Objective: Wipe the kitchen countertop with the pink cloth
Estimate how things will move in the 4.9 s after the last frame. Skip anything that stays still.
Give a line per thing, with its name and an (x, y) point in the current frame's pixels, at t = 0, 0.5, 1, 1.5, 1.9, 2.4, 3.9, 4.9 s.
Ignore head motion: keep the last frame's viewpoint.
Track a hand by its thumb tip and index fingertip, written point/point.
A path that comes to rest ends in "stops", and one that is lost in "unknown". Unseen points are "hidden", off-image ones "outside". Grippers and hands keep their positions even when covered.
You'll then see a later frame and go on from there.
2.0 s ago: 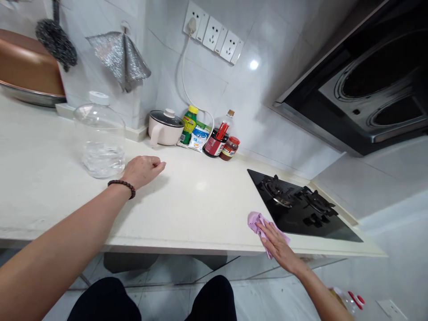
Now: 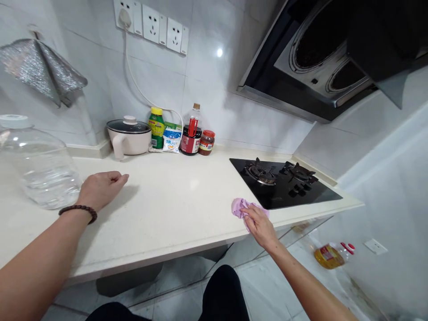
pink cloth: (245, 210) (289, 214) (293, 202) (259, 188) (255, 191) (241, 174) (233, 171) (239, 199)
left hand: (128, 177)/(120, 188) (125, 177)/(119, 189) (127, 175)/(120, 187) (131, 176)/(123, 188) (128, 178)/(121, 190) (137, 182)/(123, 192) (132, 177)/(119, 188) (131, 177)/(121, 189)
right hand: (245, 217)/(239, 211) (292, 217)/(287, 218) (289, 195)/(287, 195) (253, 187)/(252, 182) (250, 193)/(249, 185) (236, 176)/(235, 170) (228, 173)/(227, 169) (234, 206)/(231, 195)

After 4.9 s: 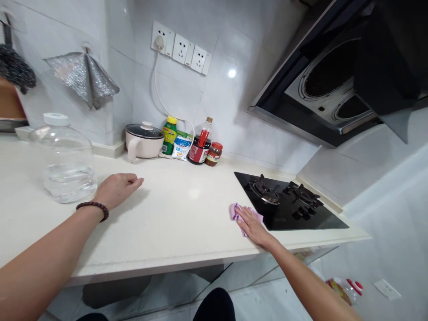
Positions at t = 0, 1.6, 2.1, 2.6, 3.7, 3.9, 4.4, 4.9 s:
pink cloth: (243, 216) (227, 200) (234, 202) (228, 208) (219, 178) (193, 176) (206, 184) (238, 194)
right hand: (237, 223)/(234, 211) (227, 201)/(223, 199) (236, 200)/(234, 199) (230, 208)/(227, 207) (210, 178)/(211, 175) (189, 179)/(190, 175) (202, 187)/(202, 182) (236, 196)/(234, 192)

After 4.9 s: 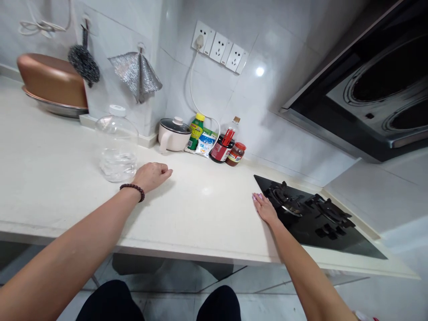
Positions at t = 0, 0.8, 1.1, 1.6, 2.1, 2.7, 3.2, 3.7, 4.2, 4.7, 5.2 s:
pink cloth: (258, 198) (204, 196) (218, 204) (272, 225) (271, 235) (204, 237) (197, 239) (272, 243) (271, 237) (168, 223) (186, 184)
right hand: (255, 200)/(253, 196) (199, 202)/(197, 192) (213, 211)/(209, 200) (268, 231)/(261, 219) (270, 245)/(263, 232) (205, 256)/(192, 246) (198, 260)/(184, 247) (270, 251)/(261, 237) (269, 245)/(261, 230) (169, 239)/(157, 229) (185, 187)/(181, 182)

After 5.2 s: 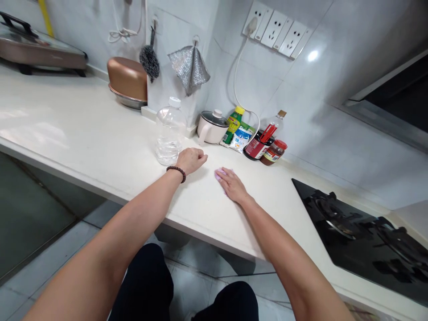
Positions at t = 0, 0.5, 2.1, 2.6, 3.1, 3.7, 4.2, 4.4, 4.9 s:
pink cloth: (221, 176) (293, 204) (281, 180) (242, 159) (222, 152) (265, 168) (282, 176) (281, 174) (284, 180)
left hand: (205, 156)/(201, 164) (206, 155)/(201, 163) (211, 162)/(205, 170) (215, 165)/(209, 173) (211, 165)/(204, 172) (214, 168)/(204, 172) (215, 171)/(204, 173) (214, 170)/(203, 172) (213, 166)/(203, 172)
right hand: (219, 179)/(215, 173) (292, 205)/(286, 199) (279, 180)/(280, 179) (240, 157)/(240, 158) (221, 154)/(220, 150) (264, 170)/(261, 165) (279, 182)/(276, 177) (277, 179)/(275, 174) (281, 185)/(277, 179)

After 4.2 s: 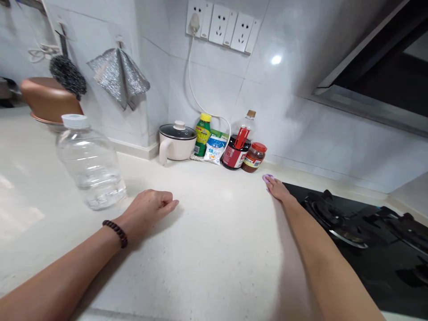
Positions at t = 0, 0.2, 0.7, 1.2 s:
pink cloth: (269, 181) (267, 179) (272, 186) (285, 211)
left hand: (174, 201)/(158, 210) (174, 200)/(157, 208) (171, 195)/(158, 206) (168, 193)/(156, 205)
right hand: (268, 188)/(264, 183) (265, 185)/(262, 179) (270, 193)/(265, 186) (283, 218)/(276, 208)

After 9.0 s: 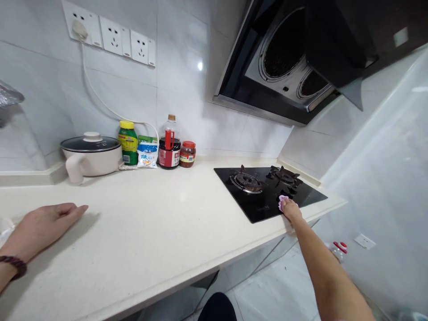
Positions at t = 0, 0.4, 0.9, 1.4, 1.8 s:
pink cloth: (284, 203) (257, 208) (222, 221) (220, 222) (191, 219)
right hand: (273, 203)/(275, 198) (258, 210)/(252, 205) (221, 226)/(215, 216) (221, 226)/(215, 215) (191, 225)/(186, 214)

